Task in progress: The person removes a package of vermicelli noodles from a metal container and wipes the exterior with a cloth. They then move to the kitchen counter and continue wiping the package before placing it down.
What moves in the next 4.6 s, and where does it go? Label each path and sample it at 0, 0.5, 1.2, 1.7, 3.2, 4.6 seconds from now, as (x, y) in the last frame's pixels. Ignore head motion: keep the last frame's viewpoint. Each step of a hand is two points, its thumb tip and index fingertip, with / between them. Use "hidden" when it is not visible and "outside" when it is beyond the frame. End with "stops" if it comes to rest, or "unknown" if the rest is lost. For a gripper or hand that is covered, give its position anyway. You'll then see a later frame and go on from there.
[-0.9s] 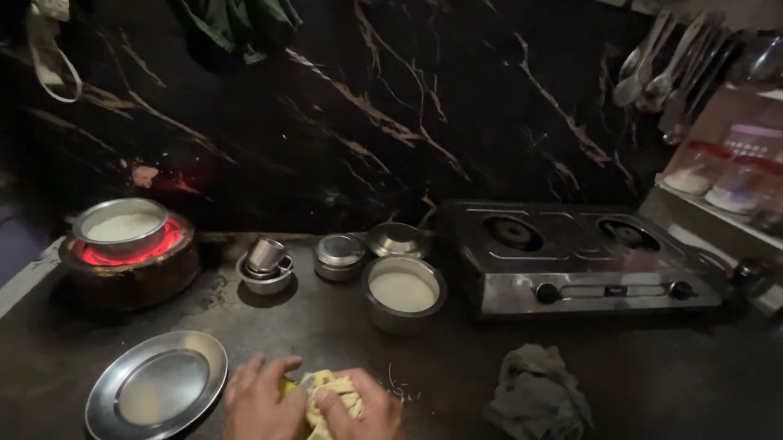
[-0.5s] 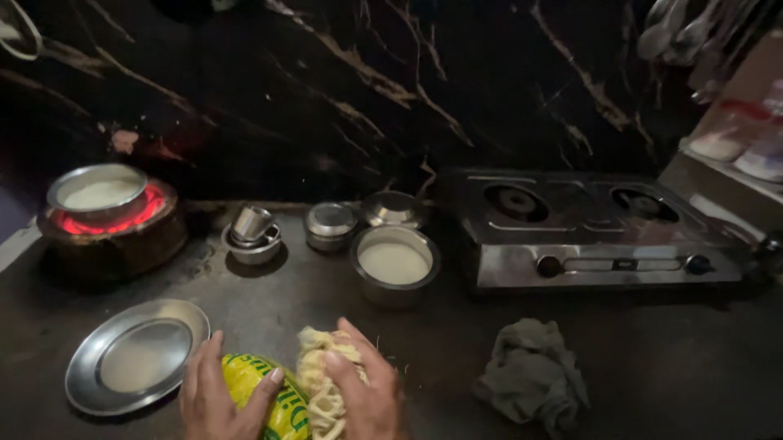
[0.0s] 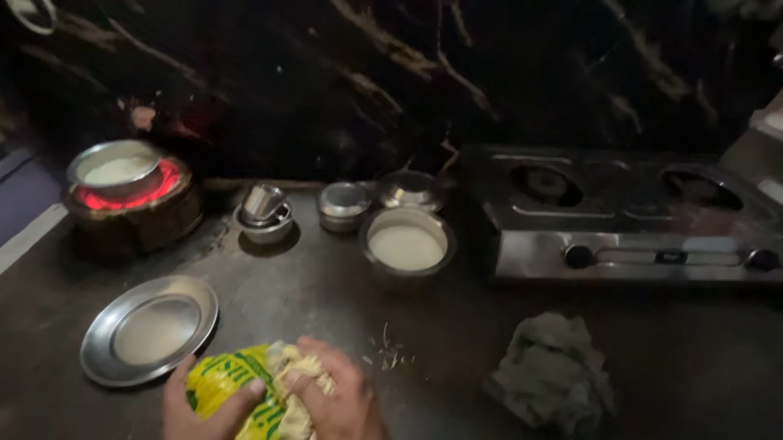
yellow noodle package: (235, 391) (275, 392) (268, 393) (264, 385) (274, 379) (275, 383)
pale yellow cloth: (300, 385) (441, 412) (473, 393) (473, 393) (473, 393) (521, 431)
left hand: (255, 380)/(198, 351) (275, 363)/(230, 333) (268, 372)/(222, 339) (261, 374)/(219, 339) (272, 374)/(227, 336) (277, 371)/(233, 333)
right hand: (300, 379)/(306, 350) (435, 426)/(427, 390) (344, 385)/(378, 328) (353, 380)/(364, 327) (353, 411)/(369, 360) (425, 427)/(429, 374)

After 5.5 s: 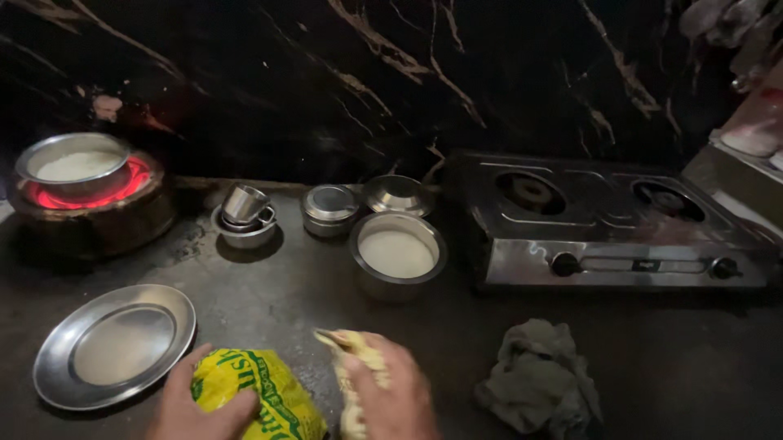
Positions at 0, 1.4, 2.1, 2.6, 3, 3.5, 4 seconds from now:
yellow noodle package: (254, 395) (221, 371) (243, 365) (254, 342) (262, 341) (284, 319) (278, 303)
pale yellow cloth: (356, 373) (190, 360) (246, 341) (269, 326) (260, 296) (278, 289) (270, 291)
left hand: (247, 391)/(209, 356) (228, 355)/(214, 332) (223, 312)/(233, 306) (237, 311)/(253, 294) (254, 321)/(264, 302) (283, 315)/(284, 295) (284, 300)/(286, 275)
right hand: (356, 380)/(369, 351) (209, 344)/(229, 322) (236, 363)/(254, 321) (244, 375)/(259, 299) (251, 334)/(239, 309) (254, 312)/(267, 290) (279, 296)/(290, 281)

